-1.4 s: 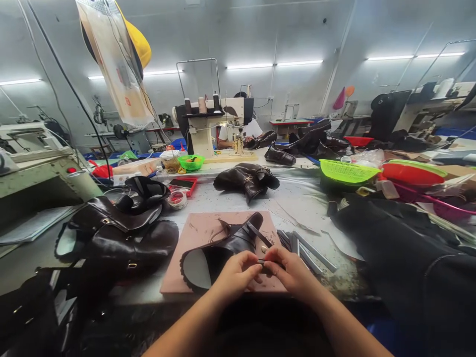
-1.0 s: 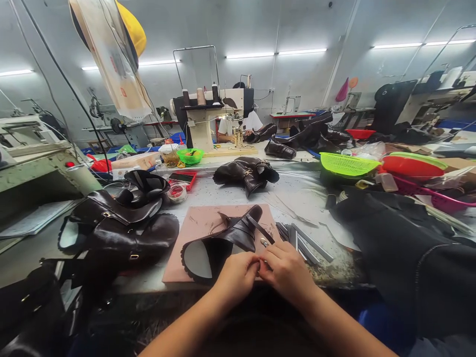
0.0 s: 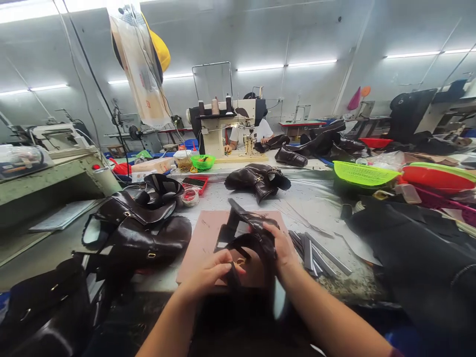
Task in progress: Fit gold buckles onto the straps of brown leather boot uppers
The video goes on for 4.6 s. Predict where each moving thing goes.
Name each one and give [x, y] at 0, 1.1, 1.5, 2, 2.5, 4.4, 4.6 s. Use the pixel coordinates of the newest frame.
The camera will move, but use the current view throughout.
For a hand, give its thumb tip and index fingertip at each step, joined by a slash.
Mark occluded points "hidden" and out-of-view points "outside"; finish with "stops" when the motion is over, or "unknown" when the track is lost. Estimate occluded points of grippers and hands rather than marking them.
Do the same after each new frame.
brown leather boot upper: hidden [240, 268] [241, 263] [247, 257] [252, 252] [253, 229] [255, 241]

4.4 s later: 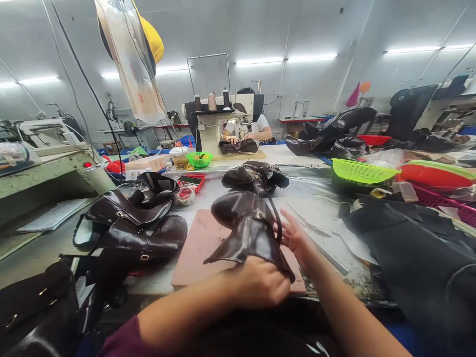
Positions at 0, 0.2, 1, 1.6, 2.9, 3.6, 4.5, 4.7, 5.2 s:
brown leather boot upper: [249, 234] [252, 245] [249, 248] [236, 257] [234, 263] [229, 259] [244, 260] [246, 257] [247, 256]
gold buckle: hidden [222, 234] [229, 246] [236, 259] [234, 262] [236, 299] [250, 282] [254, 280] [262, 296]
right hand: [286, 232]/[277, 212] [273, 246]/[272, 238] [299, 231]/[286, 241] [254, 269]/[252, 268] [259, 271]/[254, 273] [247, 295]/[240, 303] [280, 263]/[269, 262] [271, 262]/[264, 264] [268, 289]/[259, 291]

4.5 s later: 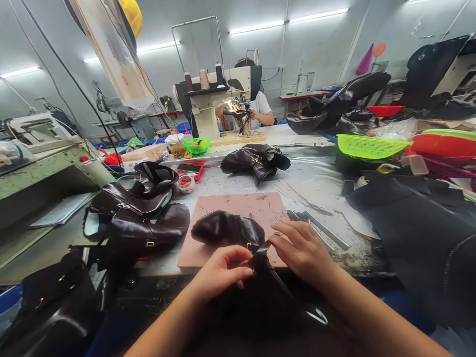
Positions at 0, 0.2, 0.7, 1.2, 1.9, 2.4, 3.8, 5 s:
gold buckle: [248, 263] [252, 261] [260, 275] [258, 262] [262, 274] [265, 275] [268, 263] [268, 277]
left hand: [256, 273]/[254, 263] [265, 276]/[260, 268] [262, 276]/[255, 270] [263, 269]/[255, 263] [268, 270]/[265, 272] [271, 273]/[264, 276] [270, 282]/[269, 268] [270, 269]/[265, 280]
right hand: [278, 244]/[267, 243] [269, 243]/[262, 245] [266, 268]/[257, 270] [278, 277]/[270, 278] [278, 287]/[275, 282] [276, 279]/[272, 267] [269, 269]/[274, 271] [279, 278]/[276, 289]

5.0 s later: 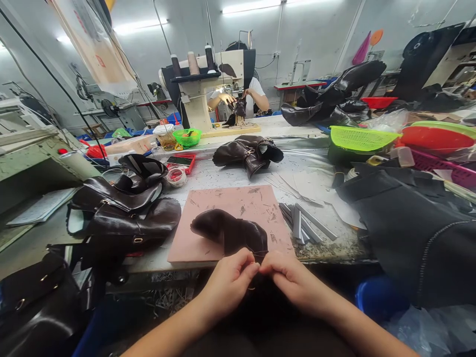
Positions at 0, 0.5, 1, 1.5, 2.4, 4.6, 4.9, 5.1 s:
brown leather boot upper: [238, 238] [238, 235] [237, 235] [236, 234] [237, 229] [251, 199] stops
gold buckle: [255, 273] [248, 269] [246, 263] [247, 269] [244, 264] hidden hidden hidden
black fabric boot lining: [413, 228] [413, 228] [413, 228] [413, 228] [413, 228] [381, 202] [362, 244] [356, 261]
left hand: [258, 264]/[252, 276] [249, 251]/[243, 259] [256, 285]/[252, 269] [258, 284]/[253, 270] [246, 246]/[242, 251] unknown
right hand: [267, 273]/[263, 284] [267, 270]/[267, 279] [264, 269]/[265, 279] [258, 274]/[264, 280] [258, 268]/[269, 286] [398, 172]/[409, 170] [369, 209]/[359, 208] [380, 256]/[363, 254]

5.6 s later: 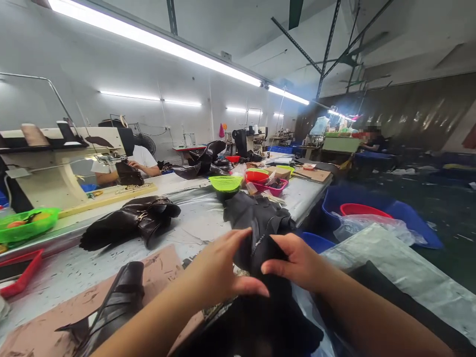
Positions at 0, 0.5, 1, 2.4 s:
brown leather boot upper: [115, 309] [115, 309] [115, 309] outside
black fabric boot lining: [264, 293] [271, 245] [249, 257] [266, 255]
left hand: [260, 278]/[252, 238] [232, 218]/[228, 206] [237, 224]/[233, 213] outside/[152, 350]
right hand: [260, 270]/[265, 270] [312, 231]/[283, 235] [253, 213]/[254, 209] [260, 203]/[261, 196]

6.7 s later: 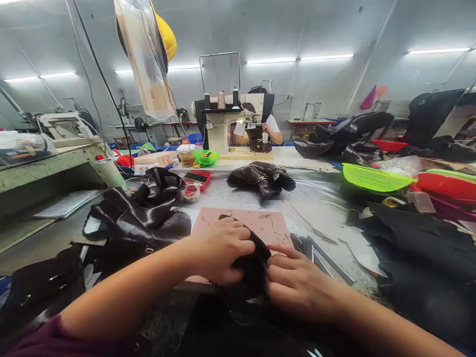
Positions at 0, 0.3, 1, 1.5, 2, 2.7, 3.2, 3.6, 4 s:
brown leather boot upper: [249, 266] [242, 265] [235, 256] [236, 254] [235, 256] [241, 251] [249, 261] [263, 272] [266, 274]
black fabric boot lining: [257, 253] [247, 244] [241, 234] [240, 230] [238, 229] [244, 223] [253, 224] [261, 233] [266, 239]
left hand: [241, 268]/[242, 258] [241, 271]/[230, 260] [234, 259]/[227, 255] [235, 269]/[232, 247] [233, 254]/[231, 250] [228, 256]/[230, 253] [231, 260]/[251, 256] [239, 260]/[245, 267] [251, 269]/[245, 269]
right hand: [273, 282]/[280, 301] [268, 295]/[269, 302] [257, 283]/[261, 292] [254, 253]/[263, 262] [251, 247]/[262, 257] [251, 242]/[262, 252] [254, 245]/[261, 254] [274, 259]/[289, 265] [276, 272]/[277, 272]

